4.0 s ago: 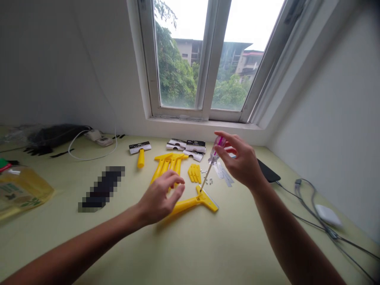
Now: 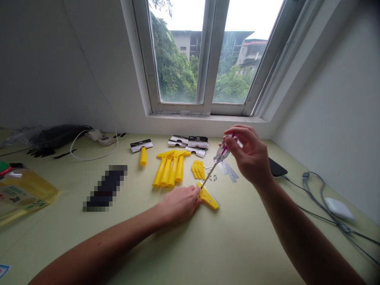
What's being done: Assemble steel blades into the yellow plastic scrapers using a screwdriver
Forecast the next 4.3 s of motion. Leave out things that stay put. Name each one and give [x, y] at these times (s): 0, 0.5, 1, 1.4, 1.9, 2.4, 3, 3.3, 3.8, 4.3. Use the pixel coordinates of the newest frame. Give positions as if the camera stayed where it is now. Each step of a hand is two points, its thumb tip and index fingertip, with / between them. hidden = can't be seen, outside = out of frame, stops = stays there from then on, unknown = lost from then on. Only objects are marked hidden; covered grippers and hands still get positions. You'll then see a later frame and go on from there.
purple-handled screwdriver: [217, 160] [217, 161] [217, 160] [219, 158] [218, 160] [225, 166] [222, 157] [233, 160] stops
right hand: [227, 142]/[226, 134] [225, 145]/[223, 137] [225, 146]/[221, 132] [227, 146]/[226, 132] [225, 148]/[222, 134] [235, 150]/[236, 136] [236, 145]/[238, 128] [248, 138]/[248, 125] [243, 138]/[243, 129] [241, 138]/[242, 130]

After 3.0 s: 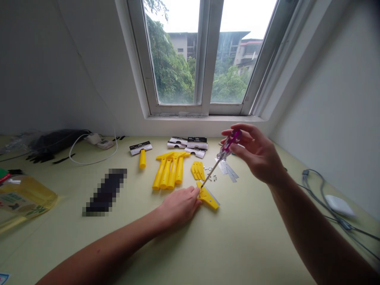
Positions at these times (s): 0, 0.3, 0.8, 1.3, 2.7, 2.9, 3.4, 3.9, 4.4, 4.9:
purple-handled screwdriver: [220, 158] [231, 160] [232, 160] [231, 159] [228, 163] [229, 163] [226, 166] [228, 172] [230, 171] [224, 173]
right hand: [233, 145]/[236, 128] [245, 138]/[245, 125] [240, 138]/[240, 129] [239, 137]/[240, 129] [238, 140]/[238, 133] [238, 140]/[239, 132] [238, 144]/[236, 138] [240, 135]/[238, 148] [240, 155]/[236, 137] [236, 158]/[228, 142]

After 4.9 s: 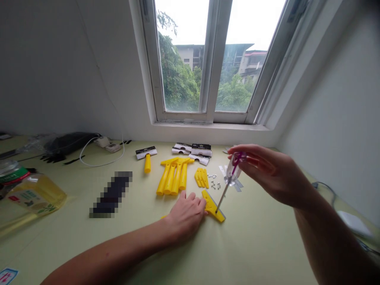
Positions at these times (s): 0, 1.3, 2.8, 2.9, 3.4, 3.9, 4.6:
purple-handled screwdriver: [229, 181] [235, 188] [237, 181] [236, 181] [242, 188] [238, 179] [239, 169]
yellow plastic scraper: [208, 207] [208, 206] [204, 199] stops
steel scraper blade: [217, 206] [217, 205] [213, 196] stops
left hand: [207, 212]/[201, 210] [207, 212]/[202, 210] [204, 205]/[200, 204] stops
right hand: [240, 167]/[232, 151] [246, 162]/[244, 156] [254, 170]/[247, 164] [253, 176]/[243, 164] [257, 182]/[247, 163] [257, 171]/[251, 152] [253, 146]/[249, 134]

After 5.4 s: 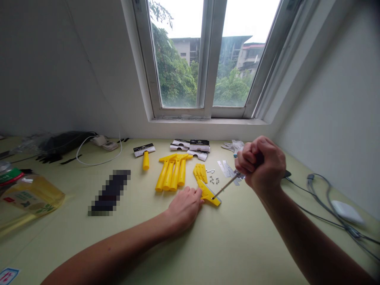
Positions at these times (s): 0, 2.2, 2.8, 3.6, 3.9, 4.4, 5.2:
purple-handled screwdriver: [235, 177] [227, 179] [237, 174] [234, 176] [230, 179] [237, 178] [246, 168]
steel scraper blade: [213, 193] [211, 193] [216, 192] [217, 193] [217, 193] [215, 194] [220, 199]
right hand: [259, 139]/[260, 154] [242, 169]/[236, 160] [239, 154]/[246, 154] [245, 168]/[239, 149] [235, 173]/[232, 164] [251, 157]/[250, 153] [260, 141]/[265, 140]

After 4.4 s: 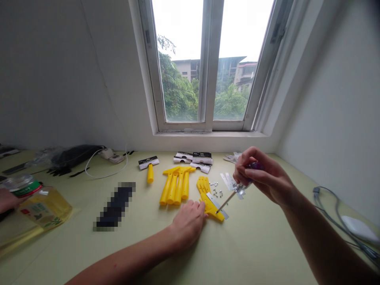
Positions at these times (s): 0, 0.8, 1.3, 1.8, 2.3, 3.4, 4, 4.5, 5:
purple-handled screwdriver: [236, 189] [245, 181] [245, 181] [243, 182] [245, 180] [243, 179] [247, 180] [244, 179] [245, 179]
yellow plastic scraper: [208, 208] [207, 207] [209, 209] [209, 210] [210, 210] [214, 217] stops
steel scraper blade: [218, 207] [224, 212] stops
left hand: [208, 215]/[204, 213] [204, 214]/[201, 211] [206, 213]/[203, 212] [207, 216]/[204, 213] [207, 215]/[205, 215] [210, 223]/[206, 222] stops
right hand: [247, 170]/[246, 166] [255, 155]/[259, 154] [256, 156]/[260, 155] [258, 156]/[261, 153] [259, 155]/[264, 152] [258, 152]/[264, 149] [258, 151]/[264, 148] [254, 152]/[260, 150] [257, 151]/[263, 148]

